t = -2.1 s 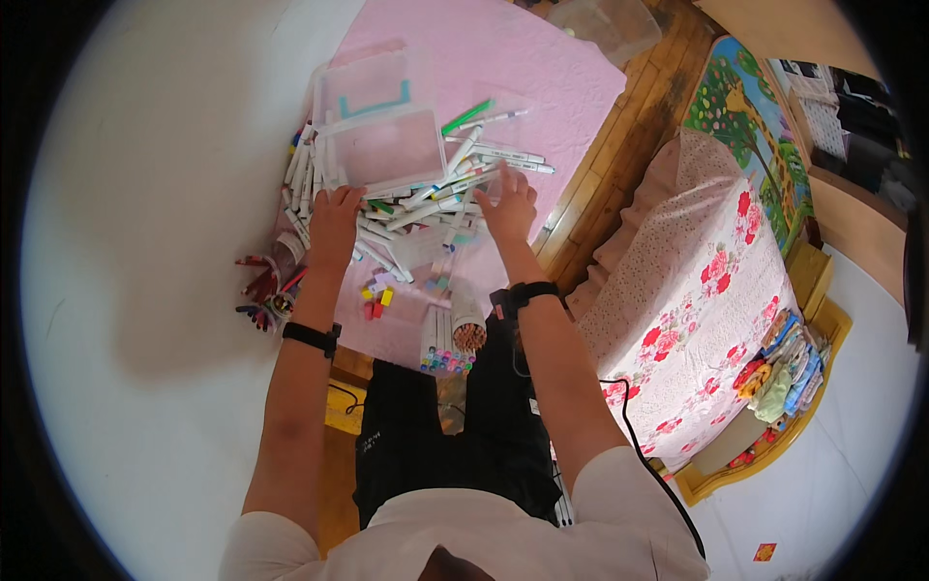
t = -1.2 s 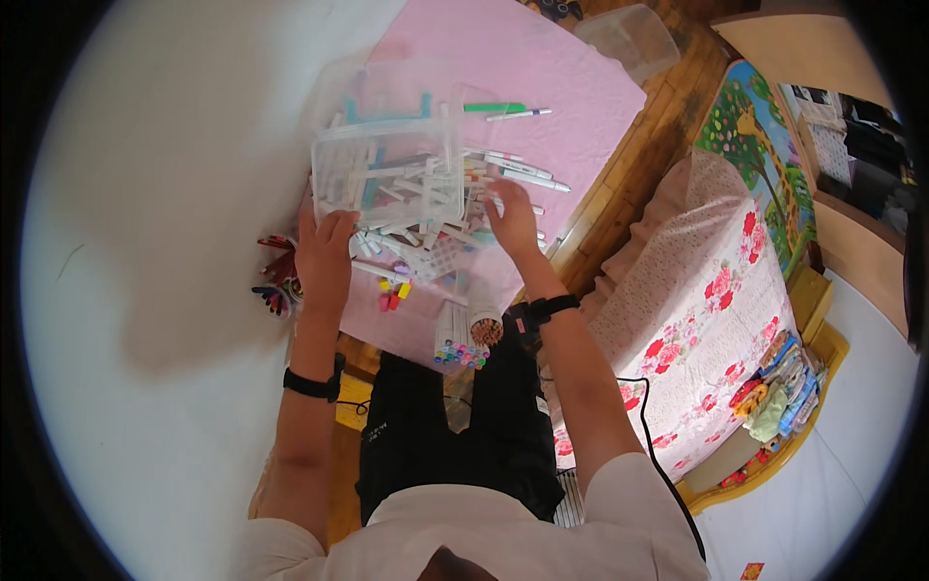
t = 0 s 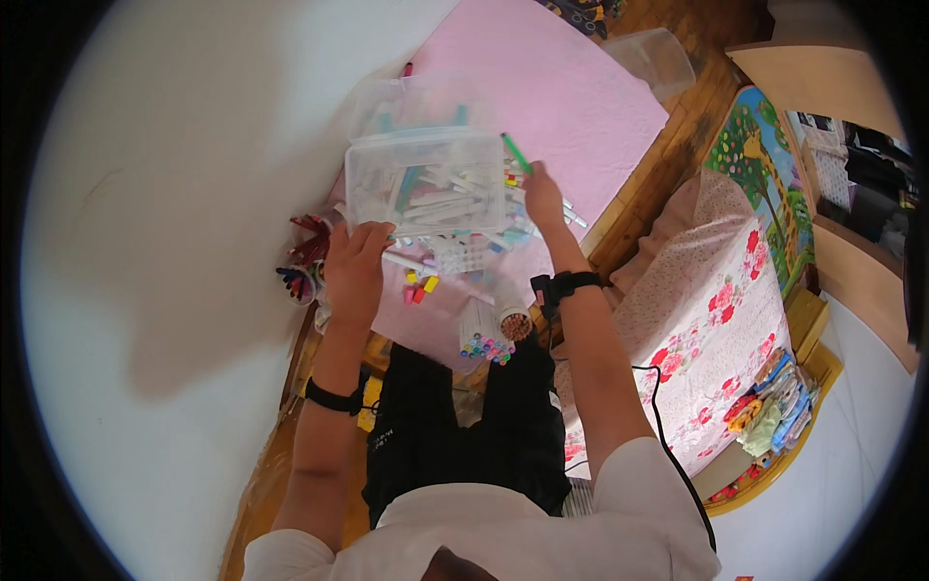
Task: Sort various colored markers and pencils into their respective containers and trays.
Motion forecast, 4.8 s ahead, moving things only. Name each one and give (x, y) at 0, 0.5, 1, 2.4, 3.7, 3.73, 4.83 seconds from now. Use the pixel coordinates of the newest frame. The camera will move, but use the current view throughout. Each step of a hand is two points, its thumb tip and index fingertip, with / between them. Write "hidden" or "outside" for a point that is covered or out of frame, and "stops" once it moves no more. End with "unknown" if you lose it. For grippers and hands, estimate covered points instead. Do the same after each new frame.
clear plastic box with blue handle: (425, 167) (426, 243) (415, 330) (411, 310) (401, 310) stops
bright green marker: (517, 154) (570, 241) (517, 370) (437, 339) (299, 299) (301, 299) (311, 289)
thin white marker with dark tip: hidden (561, 245) hidden (435, 356) (360, 310) (356, 315) hidden
left hand: (385, 244)/(392, 225) (376, 306)/(382, 293) (376, 380)/(377, 374) (375, 341)/(385, 333) (314, 316)/(315, 307) (315, 317)/(316, 308) (463, 349)/(481, 325)
right hand: (534, 170)/(537, 166) (560, 252)/(553, 244) (515, 359)/(513, 356) (443, 350)/(448, 350) (370, 298)/(375, 290) (364, 304)/(369, 297) (494, 353)/(519, 336)

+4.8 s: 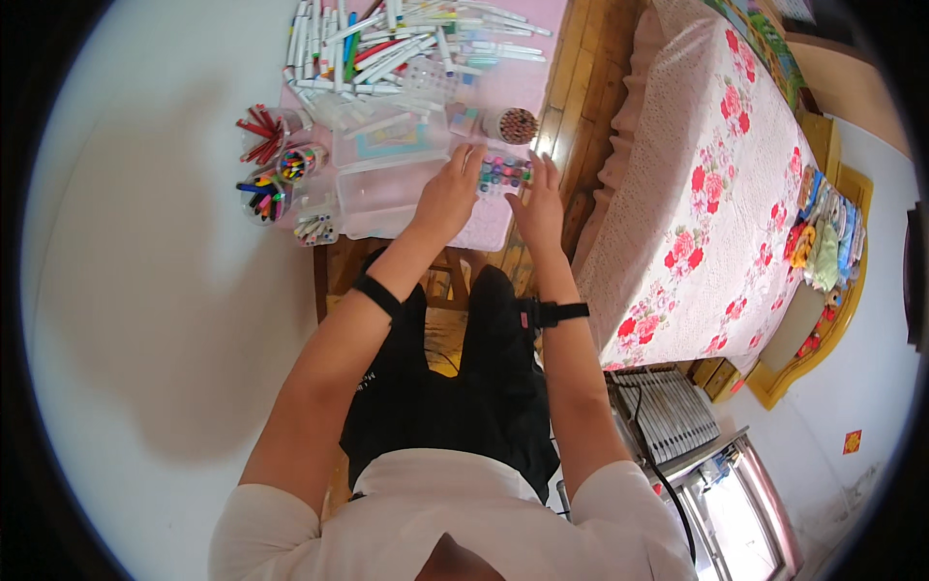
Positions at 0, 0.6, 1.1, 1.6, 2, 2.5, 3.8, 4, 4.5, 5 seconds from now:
clear plastic box with blue handle: (389, 182) (389, 182) (389, 182) (389, 182) (389, 182) (389, 182) (389, 182) (391, 177) (425, 180) (427, 184)
bundle of white markers with colored caps: (502, 173) (508, 184) (498, 229) (417, 216) (423, 229) (431, 235) (423, 193) (425, 188) (466, 194) (462, 199)
left hand: (474, 196)/(481, 151) (489, 201)/(506, 170) (458, 250)/(495, 203) (386, 212)/(421, 191) (407, 224)/(429, 211) (411, 209)/(440, 213) (448, 224)/(403, 170) (447, 222)/(399, 166) (481, 225)/(451, 171) (392, 190)/(378, 165)
right hand: (514, 192)/(534, 156) (510, 199)/(519, 171) (500, 244)/(519, 205) (420, 233)/(440, 198) (418, 251)/(448, 218) (409, 258)/(447, 227) (457, 203)/(468, 180) (451, 205)/(457, 178) (484, 214)/(485, 191) (511, 154)/(531, 112)

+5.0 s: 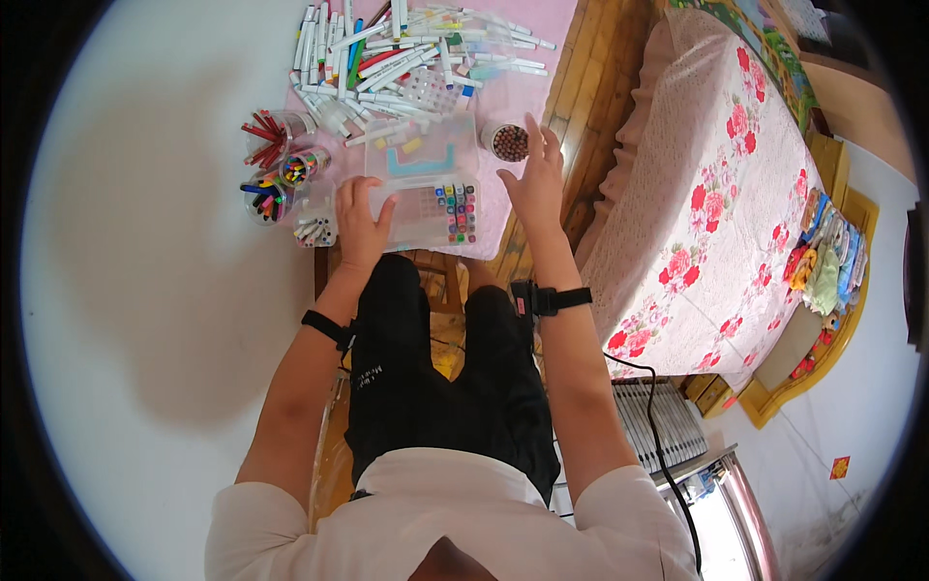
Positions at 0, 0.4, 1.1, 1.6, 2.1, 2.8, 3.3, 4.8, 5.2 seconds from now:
clear plastic box with blue handle: (421, 196) (430, 201) (470, 211) (489, 180) (538, 177) stops
bundle of white markers with colored caps: (454, 212) (464, 216) (502, 229) (519, 197) stops
white tube of colored pencils: (505, 139) (511, 144) (573, 168) (563, 159) (395, 165) (318, 182) (324, 168) stops
pink marker: hidden hidden hidden hidden hidden hidden hidden outside (329, 48)
left hand: (389, 199)/(376, 175) (386, 214)/(392, 185) (424, 209)/(435, 182) (438, 176)/(453, 149) (388, 209)/(379, 185) (319, 204)/(300, 176) (317, 201)/(305, 166) (306, 126)/(306, 114) (309, 124)/(311, 113)
right hand: (505, 170)/(527, 130) (518, 166)/(533, 132) (575, 194)/(601, 159) (559, 191)/(592, 151) (403, 195)/(397, 149) (340, 193)/(314, 167) (352, 177)/(335, 142) (358, 22)/(356, 8) (376, 93)/(386, 86)

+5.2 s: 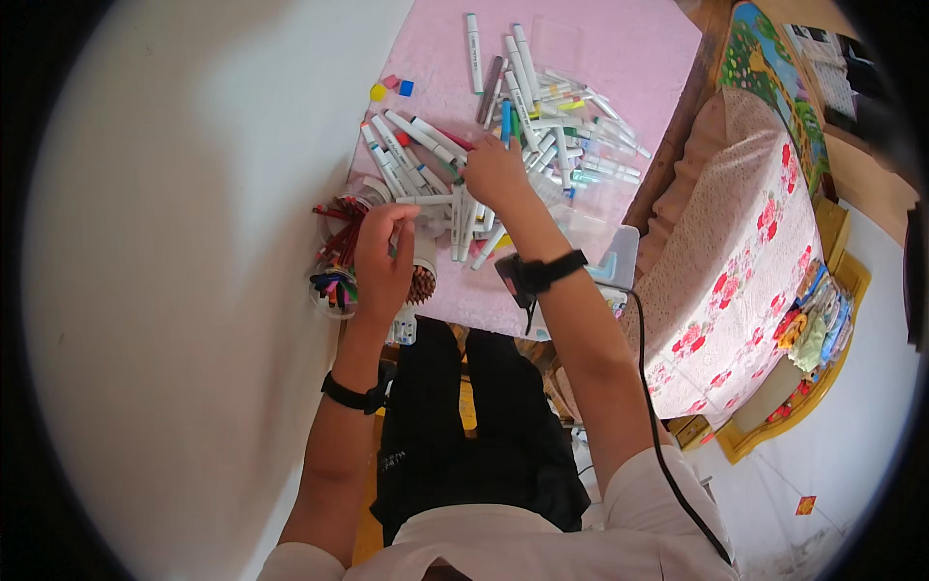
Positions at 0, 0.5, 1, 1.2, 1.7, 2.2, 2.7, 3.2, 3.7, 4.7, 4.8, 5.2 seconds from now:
clear round lid: hidden hidden hidden hidden hidden hidden (428, 154) (428, 154) hidden hidden (429, 146) (456, 187)
orange pencil: hidden hidden hidden hidden hidden hidden (502, 160) (524, 192) (385, 280) hidden hidden hidden
left hand: (407, 225)/(410, 211) (413, 236)/(413, 218) (389, 272)/(389, 257) (397, 275)/(399, 259) (398, 262)/(401, 247) (401, 258)/(404, 246) (394, 267)/(397, 253) (376, 287)/(377, 275) (347, 300)/(344, 287) (442, 283)/(442, 251) (439, 285)/(441, 253) (433, 286)/(430, 251)
right hand: (464, 168)/(473, 160) (466, 182)/(480, 165) (461, 200)/(469, 176) (494, 161)/(509, 140) (488, 141)/(491, 130) (481, 132)/(481, 128) (517, 145)/(518, 139) (536, 186)/(542, 185) (387, 282)/(384, 270) (438, 154)/(426, 138) (432, 153)/(421, 141) (468, 196)/(464, 180)

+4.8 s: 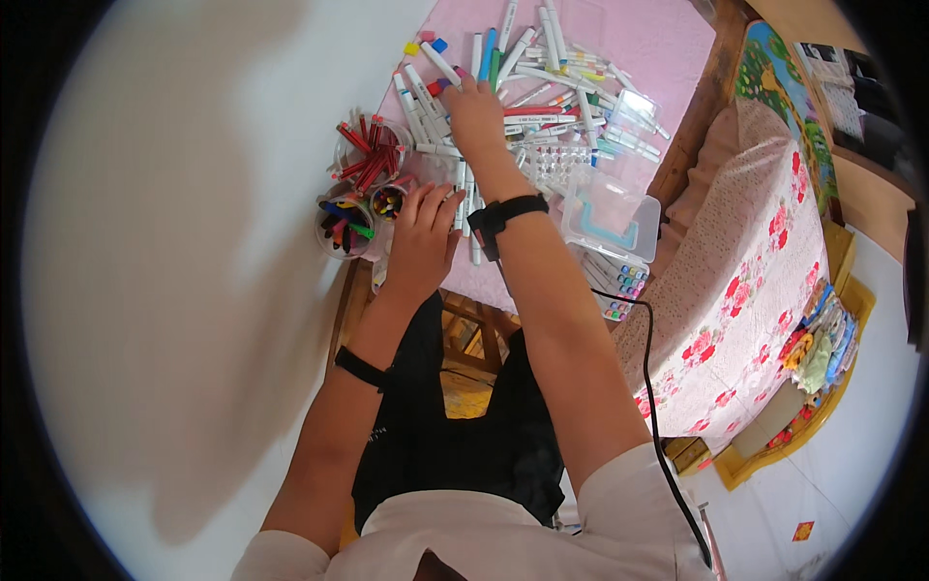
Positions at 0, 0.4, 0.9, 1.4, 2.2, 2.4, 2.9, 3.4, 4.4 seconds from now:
white tube of colored pencils: (449, 225) (449, 225) (433, 219) (434, 216) (427, 226) (430, 222) (505, 318) (538, 365) (465, 320)
clear round lid: (456, 105) (480, 141) (446, 155) (446, 153) (426, 225) (427, 226) (520, 337) (549, 397) (481, 339)
left hand: (455, 237)/(462, 197) (448, 236)/(450, 192) (440, 241)/(422, 197) (442, 234)/(423, 193) (439, 218)/(399, 178) (430, 204)/(394, 168) (515, 304)/(492, 261) (540, 350)/(536, 309) (464, 302)/(433, 283)
right hand: (459, 112)/(449, 100) (491, 153)/(489, 136) (448, 167)/(434, 149) (462, 178)/(461, 136) (424, 234)/(427, 194) (427, 226)/(432, 190) (497, 322)/(539, 284) (519, 372)/(567, 356) (455, 312)/(506, 286)

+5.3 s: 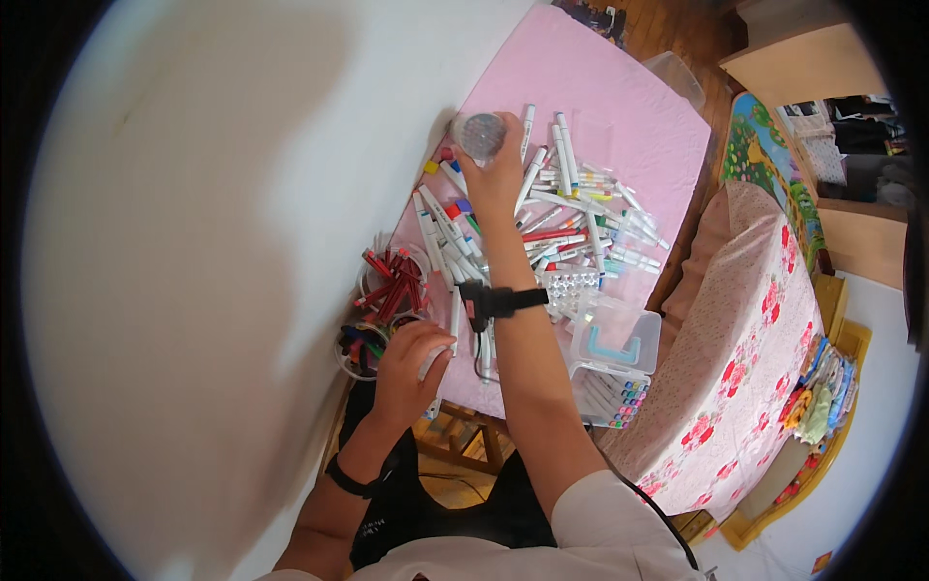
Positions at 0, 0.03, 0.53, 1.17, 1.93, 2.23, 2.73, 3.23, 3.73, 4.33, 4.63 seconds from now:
white tube of colored pencils: (478, 137) (473, 133) (459, 134) stops
clear round lid: (482, 134) (476, 130) (460, 126) stops
clear cup of red pencils: (393, 282) (393, 282) (393, 282) (393, 282) (389, 280) (432, 270) (513, 120) (487, 93) stops
blue marker: (498, 178) (498, 178) (498, 178) (498, 178) (498, 178) (498, 178) (498, 178) (490, 154) (536, 200) stops
left hand: (446, 354)/(448, 341) (445, 351)/(447, 338) (430, 330)/(433, 321) (418, 333)/(423, 327) (385, 315)/(358, 290) (380, 312)/(370, 278) (434, 277)/(423, 246) (433, 289)/(424, 265) (396, 302)/(382, 276) (377, 363)/(376, 317) (369, 375)/(381, 324)
right hand: (457, 149)/(503, 114) (454, 146)/(498, 110) (454, 189)/(496, 150) (411, 218)/(418, 194) (407, 281)/(413, 254) (465, 272)/(466, 243) (527, 133)/(536, 123) (475, 187)/(489, 165) (515, 230)/(527, 215) (425, 343)/(403, 306) (433, 347)/(417, 310)

